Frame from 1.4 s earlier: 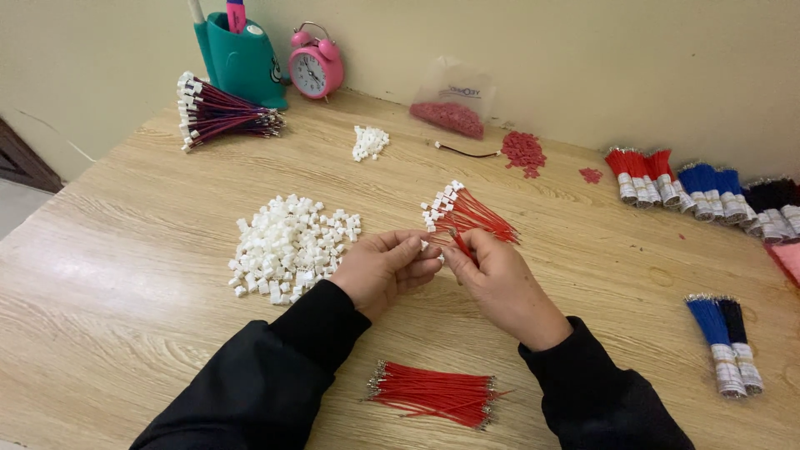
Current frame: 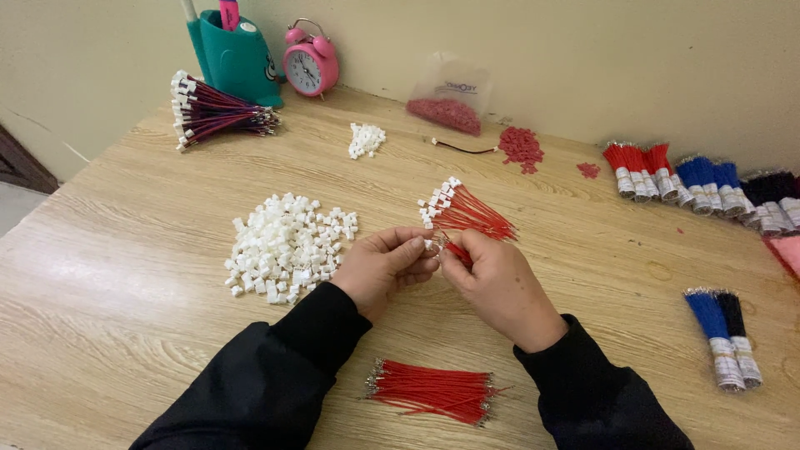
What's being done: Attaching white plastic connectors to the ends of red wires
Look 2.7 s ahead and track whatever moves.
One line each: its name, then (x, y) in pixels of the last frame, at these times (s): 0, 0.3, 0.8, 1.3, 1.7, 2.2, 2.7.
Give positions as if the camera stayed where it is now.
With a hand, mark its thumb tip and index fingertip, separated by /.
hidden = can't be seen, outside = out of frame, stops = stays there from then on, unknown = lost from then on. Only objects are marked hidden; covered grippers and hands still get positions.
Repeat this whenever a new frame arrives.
small bunch of red wires: (458, 251) (459, 249) (462, 242) (461, 246) (454, 250) (466, 254) (481, 259)
red wires with white connectors: (430, 249) (431, 249) (430, 251) (431, 252) (431, 253) (425, 260) (194, 291)
left hand: (422, 242)/(431, 236) (423, 241)/(430, 232) (418, 237)/(427, 231) (420, 238)/(430, 232) (426, 244)/(432, 236) (432, 255)/(433, 249) (62, 377)/outside
right hand: (443, 254)/(451, 259) (446, 251)/(451, 263) (449, 246)/(451, 260) (447, 248)/(452, 261) (440, 254)/(449, 262) (449, 249)/(449, 259) (462, 266)/(464, 277)

